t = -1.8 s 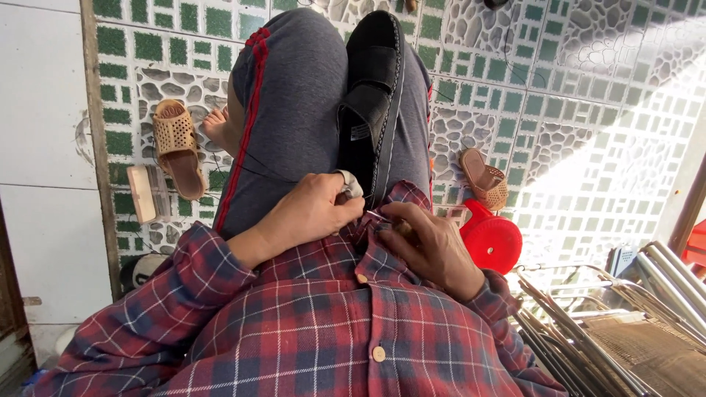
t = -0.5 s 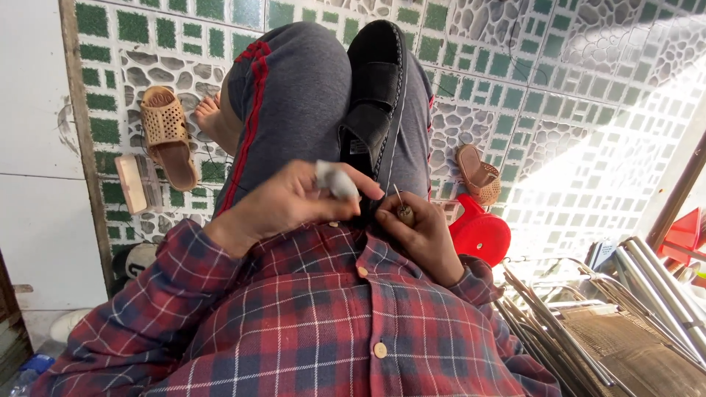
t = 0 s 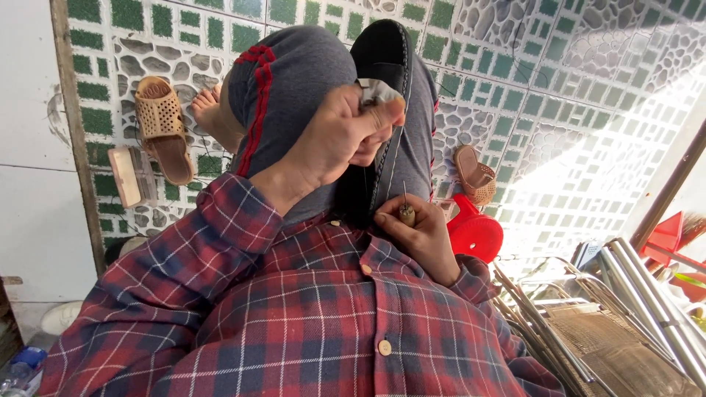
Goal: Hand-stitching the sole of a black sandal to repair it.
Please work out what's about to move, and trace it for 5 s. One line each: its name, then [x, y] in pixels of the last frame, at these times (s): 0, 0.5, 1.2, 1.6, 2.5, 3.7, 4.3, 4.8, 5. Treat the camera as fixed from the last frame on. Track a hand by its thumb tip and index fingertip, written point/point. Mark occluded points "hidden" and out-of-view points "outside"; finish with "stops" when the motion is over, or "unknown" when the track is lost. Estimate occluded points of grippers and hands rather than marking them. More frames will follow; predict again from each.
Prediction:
black sandal: [382, 119] [375, 108] [376, 108] [373, 109] [375, 106] [382, 116] [385, 112] [372, 119] [380, 119]
wooden-handled stitching awl: [406, 213] [445, 209] hidden hidden hidden [373, 205] hidden hidden hidden
black thread: [393, 168] [399, 218] [273, 153] [273, 153] [273, 153] [283, 154] [275, 172] [270, 179] [267, 174]
left hand: [399, 101]/[393, 122] [374, 210]/[381, 203] [372, 217]/[361, 172] [372, 219]/[370, 161] [367, 215]/[372, 163] [335, 209]/[328, 218] [363, 209]/[349, 208] [367, 203]/[368, 187] [366, 202]/[361, 197]
right hand: [373, 223]/[377, 218] [434, 217]/[417, 200] [400, 223]/[384, 193] [402, 222]/[387, 195] [409, 215]/[381, 194] [389, 219]/[375, 202] [394, 217]/[377, 199] [447, 244]/[431, 226] [429, 252]/[427, 226]

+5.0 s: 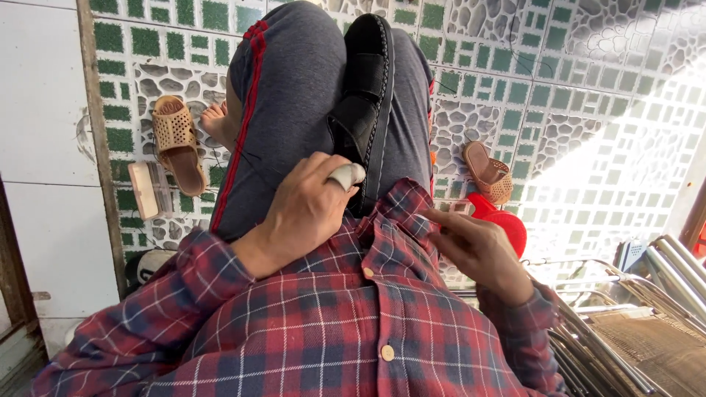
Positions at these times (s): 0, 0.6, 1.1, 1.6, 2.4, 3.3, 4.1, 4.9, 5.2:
wooden-handled stitching awl: hidden [397, 236] [373, 210] [391, 196] [404, 203] hidden hidden hidden hidden
black thread: [260, 171] [270, 169] [269, 165] [275, 174] [363, 170] [287, 170] [268, 161] [256, 169] [262, 180]
left hand: [357, 191]/[352, 187] [372, 206]/[351, 217] [353, 194]/[342, 211] [350, 198]/[338, 203] [355, 68]/[361, 87] [225, 119]/[197, 132] [373, 211]/[366, 165] [350, 222]/[348, 223] [344, 197]/[338, 202]
right hand: [429, 240]/[424, 213] [368, 234]/[366, 226] [390, 223]/[379, 215] [389, 205]/[388, 180] [377, 214]/[379, 218] [392, 214]/[376, 186] [402, 209]/[375, 187] [386, 210]/[367, 195] [386, 210]/[368, 197]

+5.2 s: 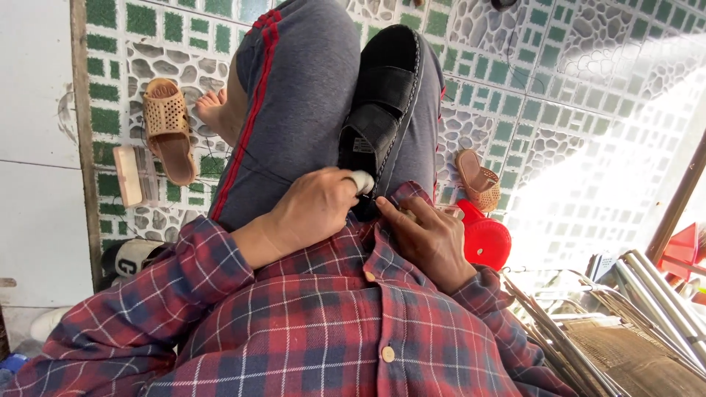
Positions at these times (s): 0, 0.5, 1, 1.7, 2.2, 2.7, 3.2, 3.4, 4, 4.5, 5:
black sandal: [381, 117] [379, 116] [402, 111] [395, 114] [393, 114] [390, 113] [393, 122] stops
wooden-handled stitching awl: hidden hidden [434, 227] hidden hidden [414, 218] [443, 222] hidden hidden hidden hidden
black thread: [270, 174] [260, 178] [283, 172] [278, 168] [278, 172] [305, 179] [338, 187] [356, 191] [303, 150] stops
left hand: [355, 199]/[348, 204] [367, 205]/[363, 198] [382, 216]/[367, 219] [366, 197]/[362, 207] [357, 199]/[346, 204] [410, 162]/[407, 167] [388, 231]/[399, 226] [261, 111]/[278, 120] [371, 217]/[377, 172] [373, 225]/[373, 181] [375, 224]/[372, 189]
right hand: [396, 216]/[380, 201] [444, 238]/[425, 221] [402, 229]/[404, 219] [425, 221]/[423, 219] [407, 209]/[416, 178] [383, 235]/[386, 229] [415, 232]/[414, 229] [422, 225]/[415, 195] [407, 227]/[392, 199] [414, 224]/[387, 200] [397, 222]/[381, 201]

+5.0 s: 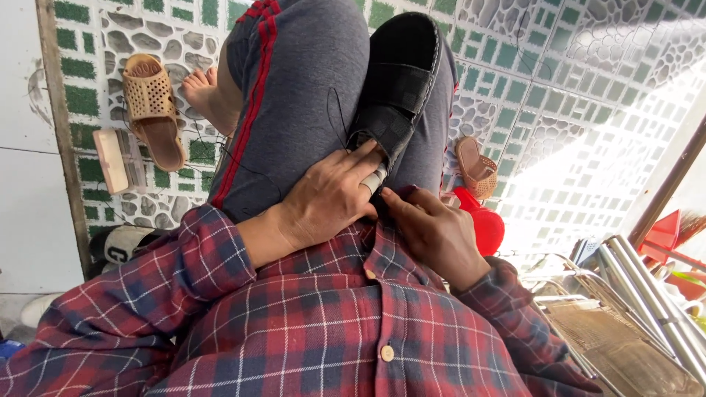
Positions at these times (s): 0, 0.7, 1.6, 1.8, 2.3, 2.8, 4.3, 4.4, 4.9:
black sandal: [393, 105] [391, 105] [395, 105] [393, 104] [382, 107] [398, 103] [387, 104] [389, 108] [392, 132]
wooden-handled stitching awl: hidden [375, 189] hidden hidden hidden [447, 216] [404, 188] [419, 196] [416, 207]
black thread: [334, 116] hidden [266, 161] [261, 167] [240, 167] [262, 165] [251, 167] [248, 166] [403, 172]
left hand: [374, 213]/[371, 178] [320, 180]/[336, 165] [373, 224]/[379, 221] [364, 190]/[357, 193] [375, 189]/[370, 184] [380, 201]/[359, 203] [370, 205]/[361, 202] [370, 214]/[374, 201] [441, 110]/[437, 116]
right hand: [397, 212]/[380, 190] [392, 207]/[384, 183] [400, 206]/[384, 188] [402, 207]/[385, 189] [456, 224]/[439, 206] [408, 211]/[415, 201] [394, 194]/[400, 181] [392, 197]/[399, 191] [388, 215]/[388, 214]

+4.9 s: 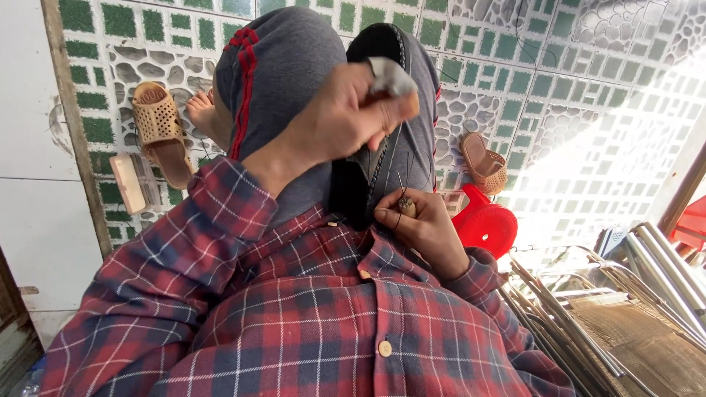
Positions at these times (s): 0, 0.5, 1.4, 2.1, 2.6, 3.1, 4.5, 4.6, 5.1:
black sandal: [377, 132] [373, 110] [373, 101] [379, 103] [375, 107] [374, 106] [368, 103] stops
wooden-handled stitching awl: [406, 205] [446, 206] hidden hidden [372, 185] [371, 185] [432, 207] [424, 203] [457, 182]
black thread: [392, 171] [396, 226] [274, 136] [274, 136] [278, 143] [268, 149] [352, 188] [351, 185] [260, 137]
left hand: [411, 106]/[409, 112] [369, 230]/[379, 221] [365, 207]/[358, 159] [367, 211]/[368, 162] [350, 203]/[333, 202] [357, 186]/[350, 190] [343, 198]/[344, 178] [344, 191]/[340, 183] [332, 183]/[325, 197]
right hand: [378, 214]/[379, 214] [422, 217]/[415, 207] [393, 206]/[380, 177] [398, 203]/[379, 181] [392, 203]/[372, 183] [393, 200]/[372, 182] [406, 214]/[410, 198] [396, 206]/[399, 196] [428, 180]/[426, 175]

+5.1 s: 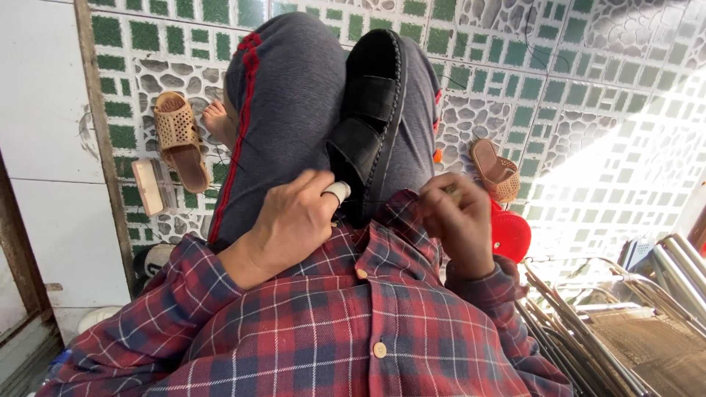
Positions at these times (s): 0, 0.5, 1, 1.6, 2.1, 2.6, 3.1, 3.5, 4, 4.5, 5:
wooden-handled stitching awl: [453, 196] [421, 202] [427, 202] [432, 199] [432, 211] [423, 209] [410, 197] [408, 197] [414, 199] [415, 199] [387, 196]
black thread: [259, 154] [355, 201] [354, 198] [266, 159] [257, 167] [260, 160] [281, 178] [277, 180] [251, 178] [290, 208] [255, 173]
left hand: [329, 198]/[322, 212] [326, 203]/[307, 206] [332, 208]/[310, 211] [340, 201]/[328, 208] [354, 206]/[332, 208] [353, 198]/[328, 209] [178, 157]/[181, 151] [184, 201]/[169, 208] [354, 198]/[331, 207] [222, 212]/[220, 208] [360, 199]/[341, 200]
right hand: [425, 194]/[423, 189] [392, 203]/[395, 199] [408, 202]/[406, 191] [412, 202]/[409, 197] [418, 226]/[413, 222] [429, 195]/[411, 188] [385, 205]/[387, 190] [386, 203]/[386, 189] [394, 202]/[396, 187] [393, 202]/[393, 187] [390, 215]/[382, 183]

